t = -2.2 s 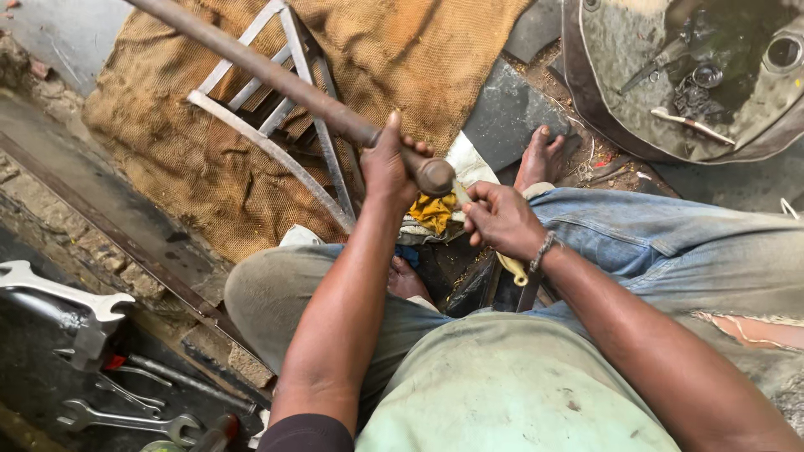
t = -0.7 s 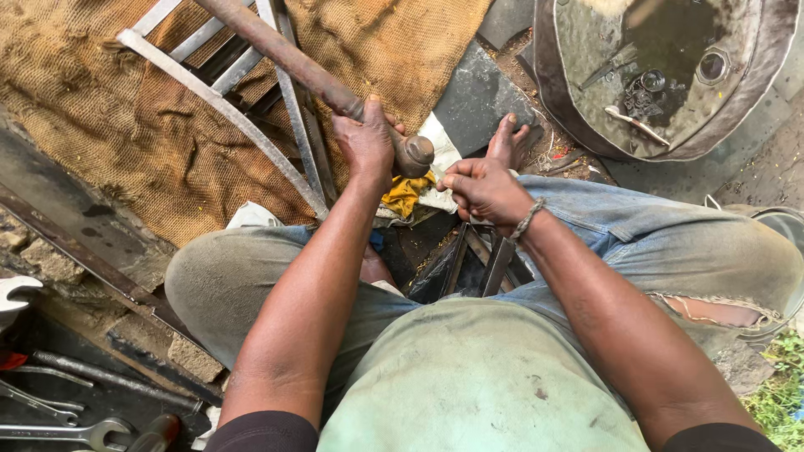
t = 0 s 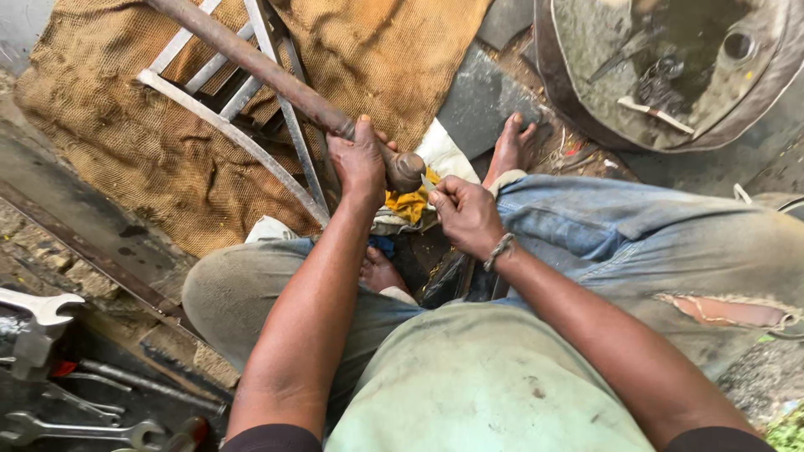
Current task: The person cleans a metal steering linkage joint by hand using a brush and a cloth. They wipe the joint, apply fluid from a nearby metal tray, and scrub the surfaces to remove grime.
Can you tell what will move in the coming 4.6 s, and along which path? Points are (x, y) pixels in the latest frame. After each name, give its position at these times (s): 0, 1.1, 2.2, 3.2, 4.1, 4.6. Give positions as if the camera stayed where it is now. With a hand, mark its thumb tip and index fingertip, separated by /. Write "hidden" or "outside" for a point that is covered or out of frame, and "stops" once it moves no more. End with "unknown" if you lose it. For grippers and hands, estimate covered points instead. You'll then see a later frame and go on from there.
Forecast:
rusty steering linkage rod with ball joint: (251, 60) (228, 32) (224, 25) (225, 25) (251, 39) (245, 60)
knife with pale yellow handle: (455, 211) (487, 201) (451, 203) (452, 213) (452, 196) (456, 187)
left hand: (367, 117)/(366, 127) (365, 113)/(356, 119) (355, 117)/(350, 124) (364, 126)/(363, 135) (405, 190)/(400, 148) (414, 192)/(402, 153)
right hand: (429, 194)/(430, 202) (442, 188)/(442, 188) (423, 190)/(426, 196) (420, 204)/(427, 205) (424, 191)/(425, 201) (433, 182)/(432, 188)

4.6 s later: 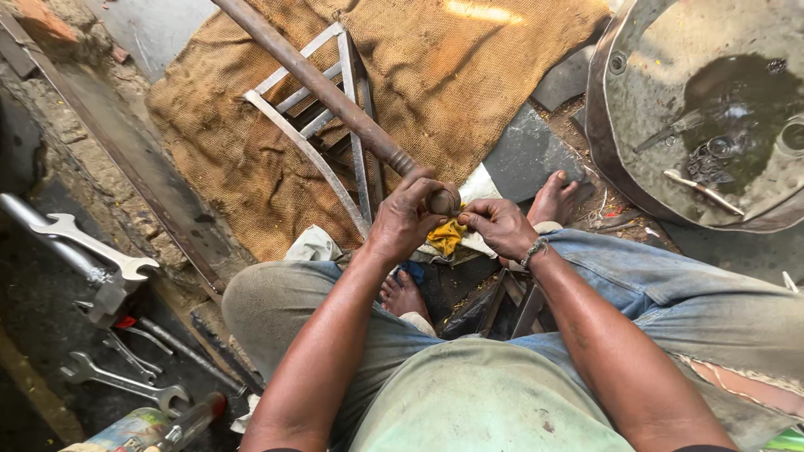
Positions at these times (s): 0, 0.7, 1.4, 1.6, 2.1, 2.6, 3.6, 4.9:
rusty steering linkage rod with ball joint: (320, 85) (309, 82) (284, 78) (277, 75) (278, 75) (293, 80) (301, 79) (296, 71)
knife with pale yellow handle: (485, 226) (486, 221) (490, 202) (494, 205) (494, 208) (492, 205) (513, 222) (538, 221)
left hand: (443, 222)/(438, 185) (443, 226)/(445, 187) (448, 229)/(442, 193) (449, 228)/(442, 193) (448, 226)/(443, 189) (454, 225)/(450, 194) (456, 204)/(451, 175) (433, 187)/(397, 175)
right hand: (463, 217)/(462, 223) (461, 216)/(460, 223) (479, 204)/(474, 203) (473, 206)/(470, 205) (469, 207)/(468, 204) (465, 201)/(463, 200) (498, 181)/(492, 178) (521, 188)/(513, 182)

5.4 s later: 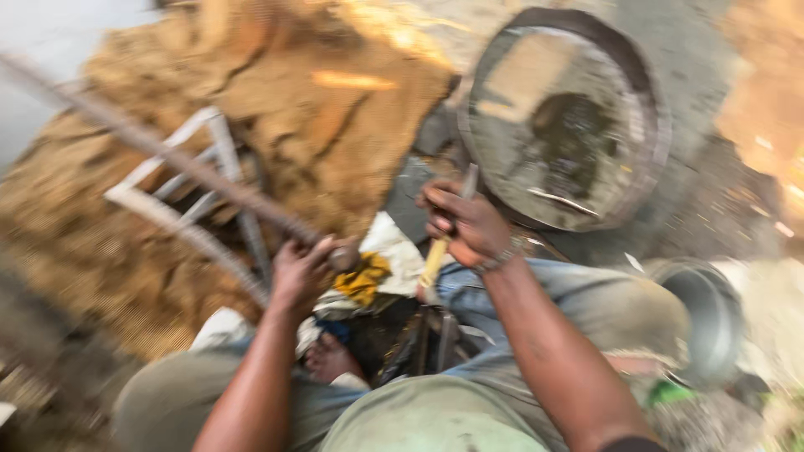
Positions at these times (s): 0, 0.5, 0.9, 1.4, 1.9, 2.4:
rusty steering linkage rod with ball joint: (170, 157) (184, 167) (183, 165) (218, 168) (237, 182) (230, 179)
knife with pale yellow handle: (447, 232) (514, 201) (477, 215) (417, 274) (389, 293) (397, 297)
left hand: (327, 241)/(322, 236) (315, 244)/(312, 238) (319, 245)/(315, 240) (349, 235)/(340, 233) (347, 229)/(324, 228) outside
right hand: (439, 194)/(433, 194) (524, 162)/(525, 163) (460, 199)/(461, 198) (397, 242)/(397, 240) (373, 272)/(371, 232) (379, 274)/(378, 235)

